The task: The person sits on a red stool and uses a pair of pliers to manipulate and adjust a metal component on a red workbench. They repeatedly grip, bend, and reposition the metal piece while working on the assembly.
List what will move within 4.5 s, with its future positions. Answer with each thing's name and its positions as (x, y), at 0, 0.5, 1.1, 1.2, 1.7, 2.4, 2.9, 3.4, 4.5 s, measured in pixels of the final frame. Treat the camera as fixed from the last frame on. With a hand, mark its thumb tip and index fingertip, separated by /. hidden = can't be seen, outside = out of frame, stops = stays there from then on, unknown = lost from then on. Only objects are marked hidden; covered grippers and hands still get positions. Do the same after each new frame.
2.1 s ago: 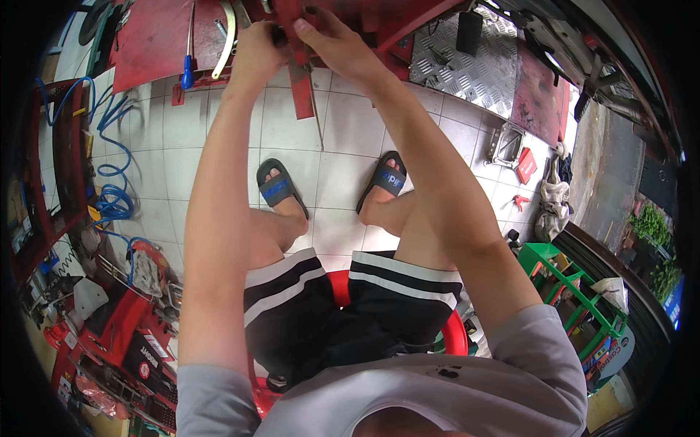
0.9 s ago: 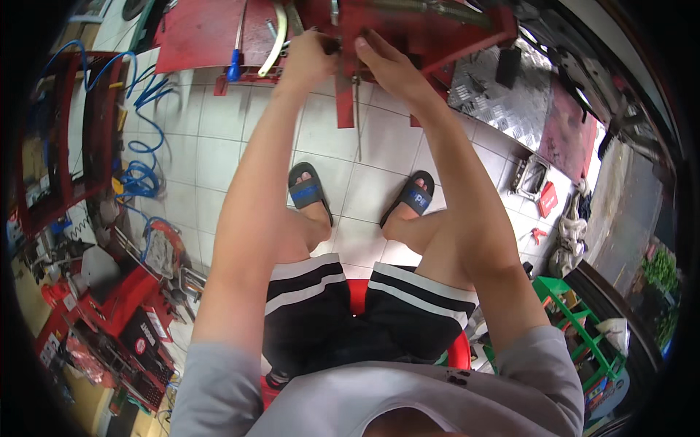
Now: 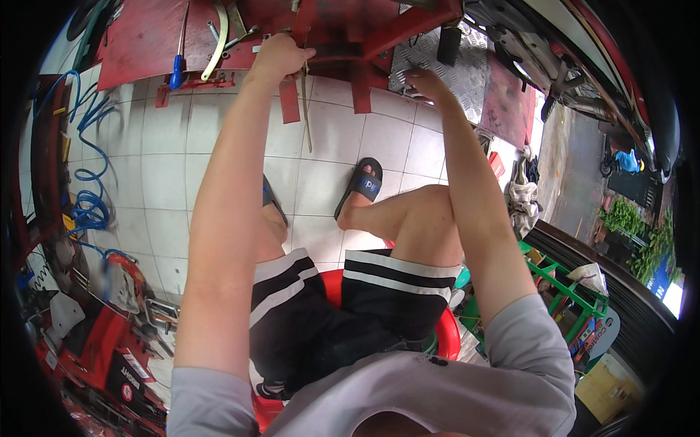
curved metal strip: (221, 42) (221, 42) (221, 42) (221, 42) (221, 42) (221, 42) (221, 42) (221, 42) (193, 59)
left hand: (315, 52)/(296, 67) (315, 57)/(299, 69) (317, 51)/(297, 57) (318, 55)/(303, 54) (311, 55)/(293, 65) (320, 52)/(299, 67) (308, 51)/(286, 64) (287, 54)/(272, 56) (185, 70)/(195, 68)
right hand: (404, 79)/(404, 75) (389, 80)/(391, 73) (404, 73)/(405, 70) (403, 76)/(404, 72) (423, 86)/(423, 81) (416, 91)/(422, 92) (404, 89)/(410, 90) (406, 91)/(403, 93) (352, 115)/(339, 106)

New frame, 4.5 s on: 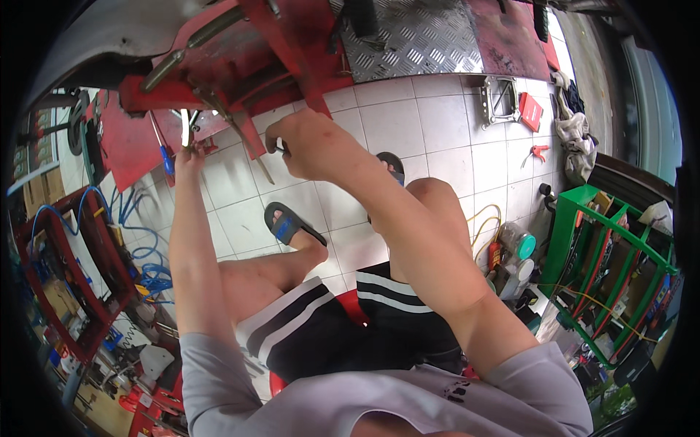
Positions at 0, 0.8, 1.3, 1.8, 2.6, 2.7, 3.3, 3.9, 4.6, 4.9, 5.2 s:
curved metal strip: (186, 129) (107, 180) (283, 166) (280, 193) (369, 107) (364, 108) (399, 141) (413, 151) (299, 56) (327, 142) (319, 136)
steel bolt: (279, 150) (232, 140) (222, 157) (234, 199) hidden hidden hidden hidden (274, 115) (263, 117) (271, 116)
left hand: (182, 143)/(189, 138) (80, 256)/(81, 247) (133, 209)/(141, 190) (199, 115)/(214, 101) (287, 185)/(279, 167) (286, 186)/(281, 165) (347, 74)/(349, 67) (351, 72)/(354, 66) (260, 122)/(255, 106) (253, 125)/(248, 106) (266, 130)/(257, 105)
right hand: (293, 149)/(279, 147) (240, 157)/(233, 130) (218, 143)/(220, 127) (234, 204)/(235, 189) (302, 198)/(285, 178) (306, 198)/(289, 178) (332, 192)/(321, 180) (331, 131)/(331, 118) (290, 124)/(257, 94) (277, 128)/(250, 97) (277, 111)/(252, 82)

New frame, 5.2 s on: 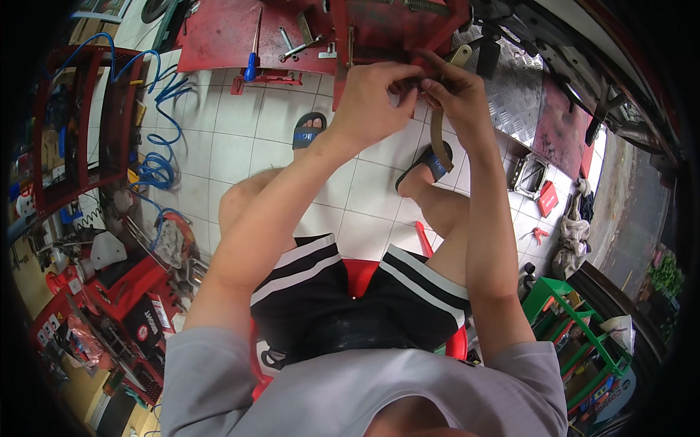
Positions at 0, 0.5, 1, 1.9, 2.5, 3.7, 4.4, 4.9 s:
curved metal strip: (436, 118) (430, 117) (443, 126) (437, 71) (428, 77) (401, 118) (387, 121) (384, 121)
steel bolt: (420, 84) (421, 78) (414, 69) (432, 66) (430, 63) hidden hidden hidden
left hand: (415, 90)/(422, 72) (420, 88)/(422, 68) (412, 73)/(414, 67) (421, 73)/(428, 64) (421, 71)/(417, 58) (409, 41)/(399, 41) (409, 37)/(401, 37) (410, 34)/(404, 35)
right hand: (422, 84)/(417, 55) (440, 83)/(424, 56) (443, 75)/(498, 36) (426, 82)/(427, 83) (420, 84)/(418, 86) (406, 83)/(407, 81) (440, 65)/(444, 50) (437, 70)/(441, 51)

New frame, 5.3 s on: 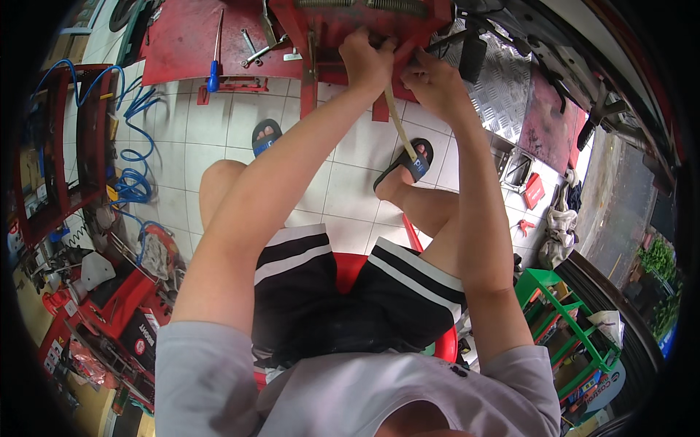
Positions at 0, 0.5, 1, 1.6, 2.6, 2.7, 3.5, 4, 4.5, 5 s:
curved metal strip: (394, 115) (359, 131) (394, 127) (384, 139) (392, 42) (392, 42) (395, 45) (391, 44) stops
left hand: (393, 41)/(384, 41) (388, 39)/(380, 38) (386, 39)/(379, 39) (380, 38)/(379, 41) (398, 51)/(385, 51) (406, 55)/(389, 49) (391, 57)/(386, 51) (390, 56)/(384, 49) stops
right hand: (406, 74)/(408, 56) (406, 76)/(414, 49) (398, 81)/(412, 52) (388, 78)/(408, 48) (482, 103)/(479, 109) (460, 109)/(460, 114) (433, 98)/(434, 98) (420, 48)/(419, 46) (417, 44)/(416, 43) (413, 45)/(411, 44)

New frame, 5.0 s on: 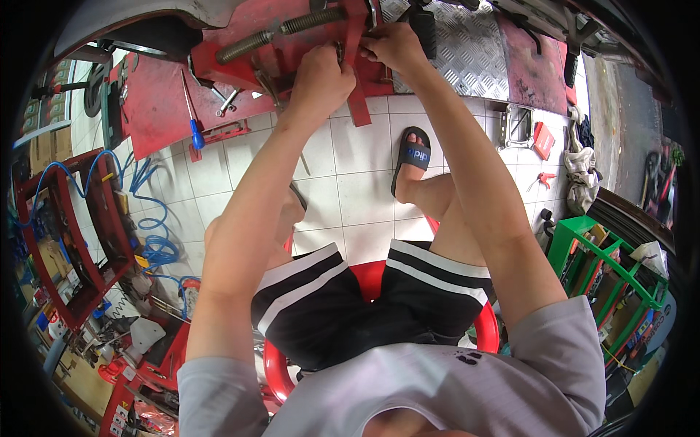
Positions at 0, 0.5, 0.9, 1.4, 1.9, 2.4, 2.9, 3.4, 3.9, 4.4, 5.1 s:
curved metal strip: (340, 55) (339, 55) (335, 66) (337, 70) (336, 70) (337, 53) (345, 52) (351, 89) (354, 117) (368, 133) (370, 134)
left hand: (346, 58)/(341, 57) (333, 54)/(335, 53) (334, 55)/(332, 56) (333, 55)/(331, 55) (329, 55)/(331, 53) (339, 57)/(336, 58) (346, 60)/(340, 60) (357, 72)/(348, 58) (357, 78)/(338, 73) (375, 95)/(357, 90) (375, 98)/(334, 51)
right hand: (364, 42)/(362, 41) (362, 42)/(359, 39) (363, 23)/(358, 46) (370, 18)/(367, 51) (359, 26)/(358, 46) (357, 44)/(352, 38) (361, 43)/(362, 44) (367, 42)/(365, 39) (361, 45)/(354, 37) (363, 37)/(358, 48) (365, 34)/(361, 40)

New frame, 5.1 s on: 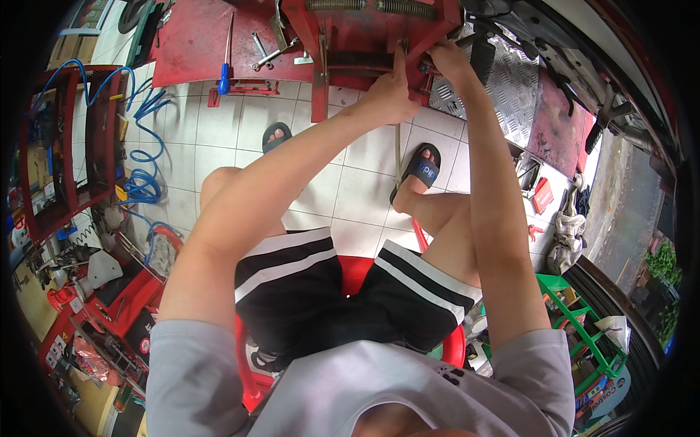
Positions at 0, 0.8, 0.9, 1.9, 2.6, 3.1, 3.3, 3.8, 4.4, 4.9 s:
curved metal strip: (397, 133) (393, 131) (393, 131) (388, 92) stops
flat metal bracket: (279, 34) (279, 34) (279, 34) (279, 34) (279, 34) (279, 34) (279, 34) (280, 53) (283, 103) (378, 144)
left hand: (415, 102)/(392, 46) (420, 101)/(392, 41) (419, 100)/(391, 41) (421, 168)/(424, 158) (415, 168)/(420, 153) (388, 166)/(393, 151) (275, 121)/(275, 109) (283, 59)/(279, 55) (261, 112)/(269, 104) (324, 164)/(352, 133)
right hand: (425, 42)/(418, 46) (431, 40)/(425, 50) (431, 42)/(426, 52) (443, 109)/(440, 114) (393, 104)/(387, 100) (387, 106)/(385, 102) (395, 110)/(394, 108) (386, 99)/(386, 92) (374, 95)/(376, 99) (417, 104)/(403, 116)

